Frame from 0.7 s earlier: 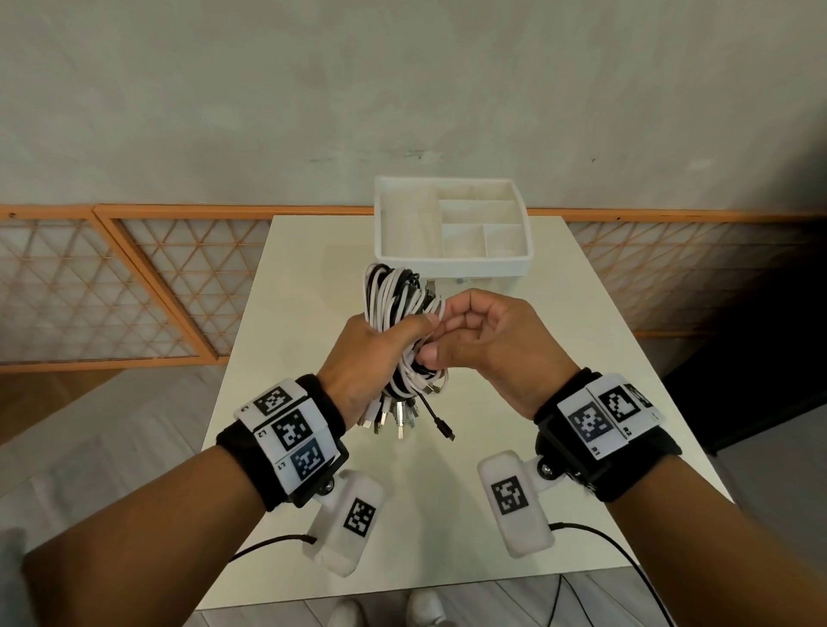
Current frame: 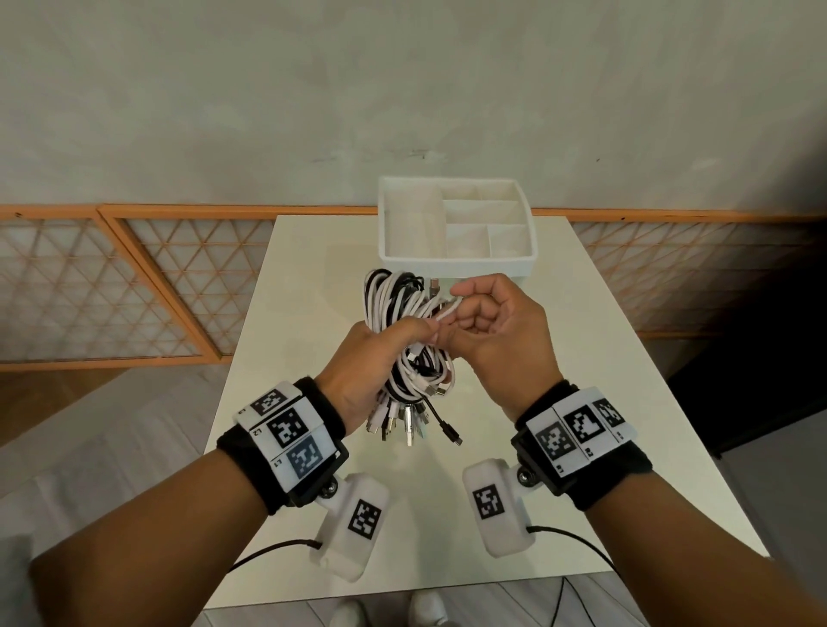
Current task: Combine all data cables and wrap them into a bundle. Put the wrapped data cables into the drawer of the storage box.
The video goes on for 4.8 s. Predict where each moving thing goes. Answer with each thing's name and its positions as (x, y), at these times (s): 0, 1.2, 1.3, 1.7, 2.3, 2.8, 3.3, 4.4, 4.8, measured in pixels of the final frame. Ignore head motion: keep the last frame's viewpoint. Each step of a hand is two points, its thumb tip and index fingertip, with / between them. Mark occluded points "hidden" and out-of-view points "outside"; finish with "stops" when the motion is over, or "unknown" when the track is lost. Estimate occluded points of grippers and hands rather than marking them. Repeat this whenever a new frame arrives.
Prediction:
bundle of black and white data cables: (408, 346) (419, 348) (423, 352) (444, 342) (456, 333) (461, 341) (514, 289) (445, 320) (448, 330)
left hand: (442, 322)/(425, 329) (442, 340)/(459, 343) (447, 342)/(465, 348) (459, 347)/(448, 313) (477, 343)/(453, 317) (483, 356)/(459, 336) (467, 308)/(465, 306) (457, 321)/(421, 283) (446, 323)/(437, 310)
right hand: (423, 332)/(452, 295) (386, 399)/(425, 279) (390, 404)/(426, 283) (421, 380)/(450, 293) (435, 373)/(458, 301) (450, 373)/(455, 320) (488, 311)/(515, 266) (447, 355)/(437, 301) (437, 366)/(441, 302)

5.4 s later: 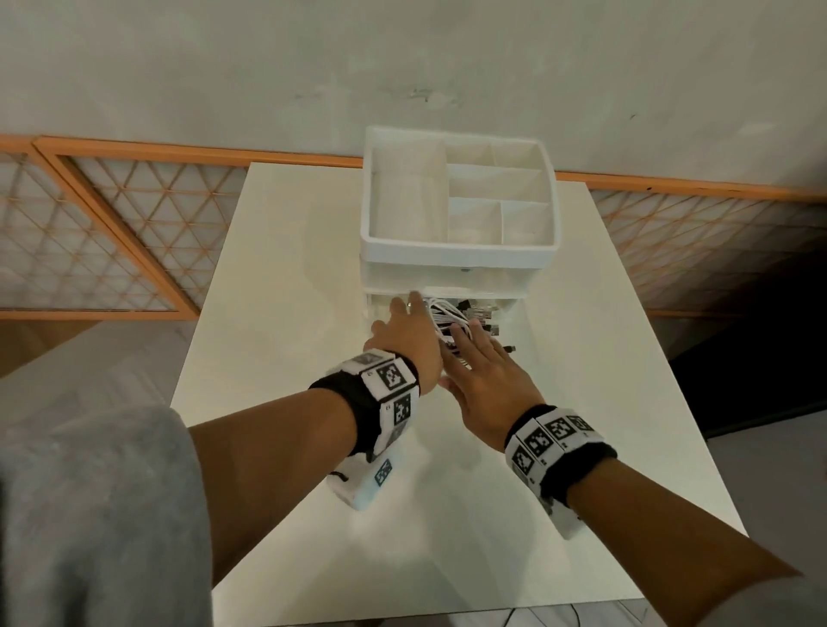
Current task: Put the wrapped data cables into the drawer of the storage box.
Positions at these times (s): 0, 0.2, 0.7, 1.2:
bundle of black and white data cables: (452, 324) (451, 328) (451, 329) (432, 313)
translucent white storage box drawer: (447, 332) (447, 332) (446, 333) (444, 315)
left hand: (427, 345)/(413, 296) (408, 363)/(413, 312) (405, 355)/(416, 322) (421, 339)/(417, 299)
right hand: (444, 375)/(437, 341) (444, 375)/(437, 345) (443, 379)/(431, 335) (430, 346)/(427, 309)

